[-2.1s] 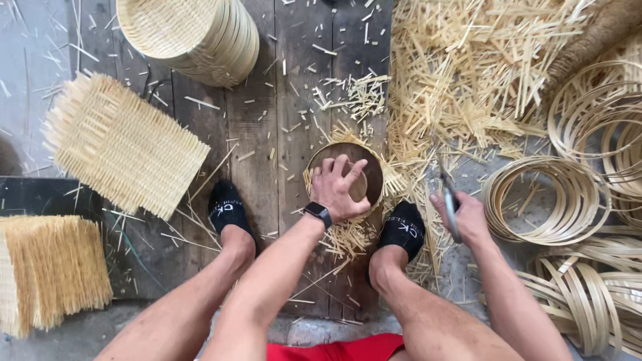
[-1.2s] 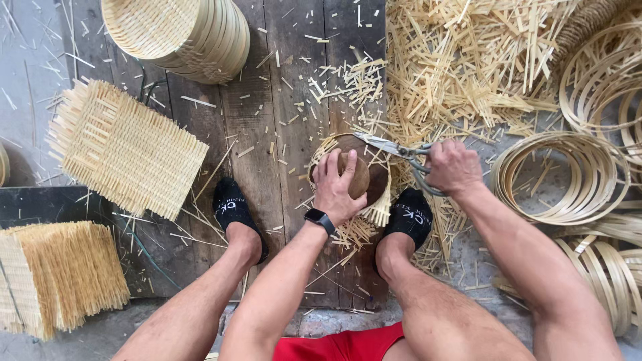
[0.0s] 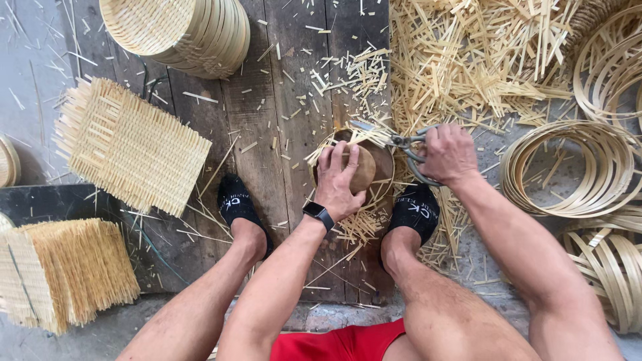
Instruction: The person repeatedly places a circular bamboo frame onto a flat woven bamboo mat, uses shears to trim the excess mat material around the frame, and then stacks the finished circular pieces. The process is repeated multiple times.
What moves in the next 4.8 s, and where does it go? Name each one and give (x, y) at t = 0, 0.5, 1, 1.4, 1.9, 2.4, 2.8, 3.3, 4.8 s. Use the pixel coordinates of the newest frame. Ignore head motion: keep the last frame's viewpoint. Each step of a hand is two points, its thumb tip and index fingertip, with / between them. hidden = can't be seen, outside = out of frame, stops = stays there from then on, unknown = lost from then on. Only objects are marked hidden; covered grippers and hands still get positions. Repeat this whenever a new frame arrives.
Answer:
large metal shears: (401, 142) (408, 145) (412, 143) (414, 143) (411, 138) (401, 135) (400, 138) (399, 140) (477, 109)
left hand: (361, 192)/(356, 144) (362, 192)/(342, 141) (366, 188)/(344, 137) (382, 185)/(342, 138) (371, 187)/(361, 141) (374, 193)/(369, 144) (360, 202)/(379, 158) (366, 204)/(381, 166) (328, 174)/(324, 171)
right hand: (426, 149)/(438, 143) (429, 144)/(441, 139) (421, 151)/(442, 137) (427, 149)/(447, 136) (423, 150)/(442, 136) (420, 148)/(435, 129) (416, 152)/(436, 129) (416, 152)/(438, 132) (401, 174)/(402, 174)

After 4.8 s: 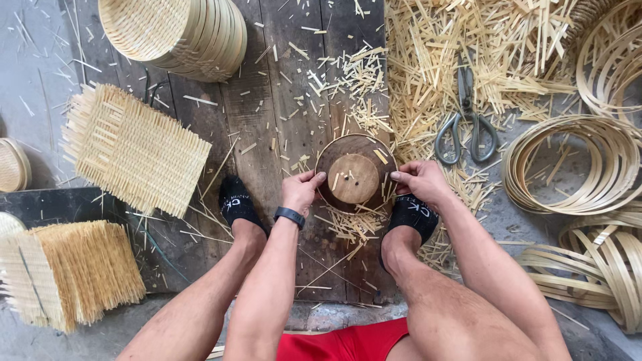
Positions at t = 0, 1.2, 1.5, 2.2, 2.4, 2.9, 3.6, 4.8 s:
round dark wooden mold: (355, 174) (376, 159) (416, 164) (364, 152) (354, 154) (358, 153) (356, 150) hidden
round woven bamboo tray: (355, 174) (358, 153) (332, 153) (283, 75) outside outside outside outside
woven bamboo mat: (140, 151) (140, 151) (140, 151) (140, 151) (140, 151) (140, 151) (135, 140) (343, 152)
left hand: (321, 176)/(318, 172) (354, 160)/(350, 141) (298, 131)/(305, 132) (287, 131)/(299, 120) (180, 46)/(196, 37) (175, 39)/(186, 25) (221, 149)/(173, 117) (309, 159)/(304, 155)
right hand: (394, 174)/(395, 174) (364, 175)/(386, 148) (443, 180)/(423, 153) (387, 164)/(381, 156) (396, 160)/(381, 167) (400, 163)/(386, 171) (388, 164)/(380, 171) (377, 150)/(387, 143)

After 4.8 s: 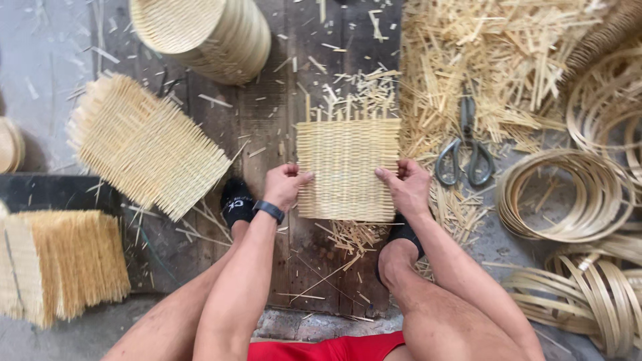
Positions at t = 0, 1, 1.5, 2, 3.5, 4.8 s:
thin bamboo hoop: hidden (567, 196) (493, 244) (412, 273) (350, 174) (349, 160)
left hand: (310, 173)/(305, 168) (296, 159)/(284, 148) (445, 192)/(461, 196) (352, 149)/(360, 207) (286, 131)/(296, 152) (311, 159)/(303, 152)
right hand: (378, 170)/(387, 165) (620, 206)/(630, 200) (473, 247)/(490, 217) (383, 214)/(374, 209) (428, 133)/(412, 155) (386, 156)/(394, 150)

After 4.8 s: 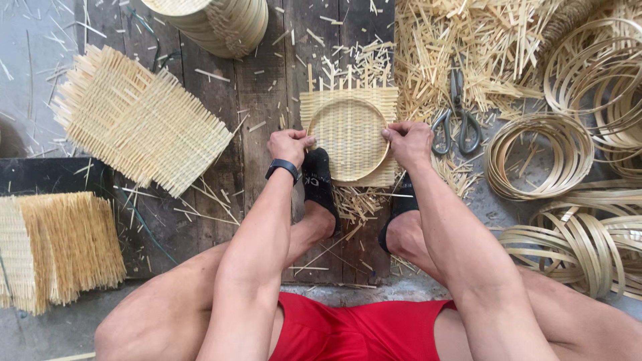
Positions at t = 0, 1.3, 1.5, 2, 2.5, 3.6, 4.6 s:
large metal shears: (456, 108) (456, 108) (456, 108) (456, 108) (449, 113) (393, 158) (403, 141)
woven bamboo mat: (349, 136) (360, 138) (351, 146) (346, 142) (348, 142) (348, 146) (353, 149)
left hand: (311, 139)/(302, 133) (347, 104)/(347, 103) (346, 106)/(346, 107) (353, 122)/(339, 108) (339, 189)/(345, 176) (371, 163)/(353, 123) (368, 175)/(361, 129)
right hand: (384, 133)/(391, 127) (336, 177)/(335, 151) (358, 108)/(361, 103) (431, 96)/(429, 97) (439, 143)/(459, 132) (383, 164)/(392, 182) (422, 141)/(432, 137)

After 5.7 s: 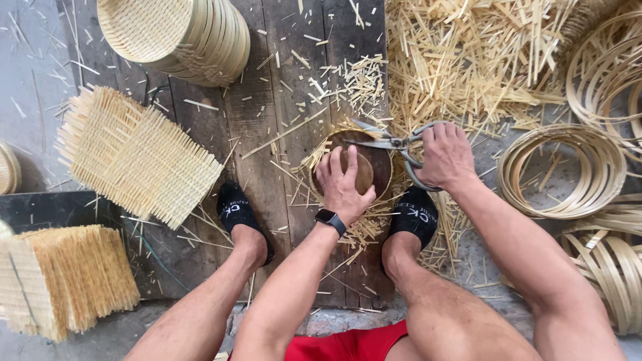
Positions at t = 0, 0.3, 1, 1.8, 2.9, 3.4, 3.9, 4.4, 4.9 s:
large metal shears: (403, 145) (410, 146) (406, 145) (405, 146) (400, 147) (470, 123) (459, 122) stops
round dark wooden mold: (353, 167) (351, 168) (347, 165) (346, 167) (351, 172) (352, 180) (359, 189) (355, 187) (358, 171)
woven bamboo mat: (352, 167) (350, 168) (345, 165) (346, 165) (351, 172) (352, 180) (359, 189) (355, 187) (358, 171)
thin bamboo hoop: (353, 167) (351, 168) (347, 165) (346, 167) (351, 172) (352, 180) (359, 189) (355, 187) (358, 171)
left hand: (373, 186)/(351, 143) (365, 192)/(359, 147) (364, 185)/(328, 144) (360, 194)/(354, 142) (359, 203)/(377, 167) (357, 167)/(330, 146) (354, 148)/(348, 146) (323, 180)/(317, 174) (335, 195)/(335, 190)
right hand: (418, 159)/(438, 141) (424, 150)/(441, 141) (426, 145)/(437, 146) (427, 146)/(435, 143) (427, 143)/(432, 142) (448, 145)/(478, 146) (387, 170)/(394, 175) (391, 184)/(393, 181) (387, 186)/(386, 187)

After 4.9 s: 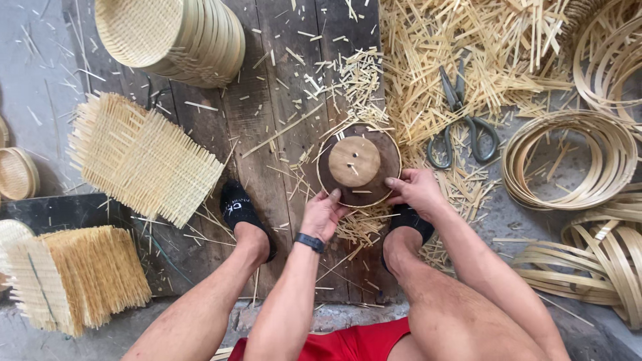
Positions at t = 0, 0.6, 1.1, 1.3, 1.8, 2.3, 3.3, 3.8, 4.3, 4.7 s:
round dark wooden mold: (358, 165) (364, 169) (402, 177) (409, 185) (357, 156) (354, 155) (351, 152) (337, 146) hidden hidden
woven bamboo mat: (358, 165) (348, 171) (323, 157) (317, 152) (268, 50) outside (131, 7) stops
thin bamboo hoop: (358, 165) (350, 170) (323, 157) (317, 152) (268, 50) outside (131, 7) stops
woven bamboo mat: (164, 167) (164, 167) (164, 167) (164, 167) (164, 167) (164, 167) (152, 156) (171, 152) (339, 151) (330, 162)
left hand: (337, 190)/(336, 186) (335, 179)/(326, 152) (286, 130)/(293, 144) (326, 142)/(309, 129) (263, 116)/(279, 103) (155, 48)/(165, 30) (224, 158)/(177, 123) (191, 150)/(197, 160) (268, 219)/(265, 211) (264, 248)/(258, 241)
right hand: (388, 180)/(387, 181) (358, 191)/(383, 141) (434, 169)/(406, 165) (440, 179)/(415, 175) (380, 164)/(376, 160) (399, 159)/(388, 171) (382, 165)/(377, 170) (393, 154)/(385, 159) (379, 153)/(383, 146) (400, 158)/(405, 153)

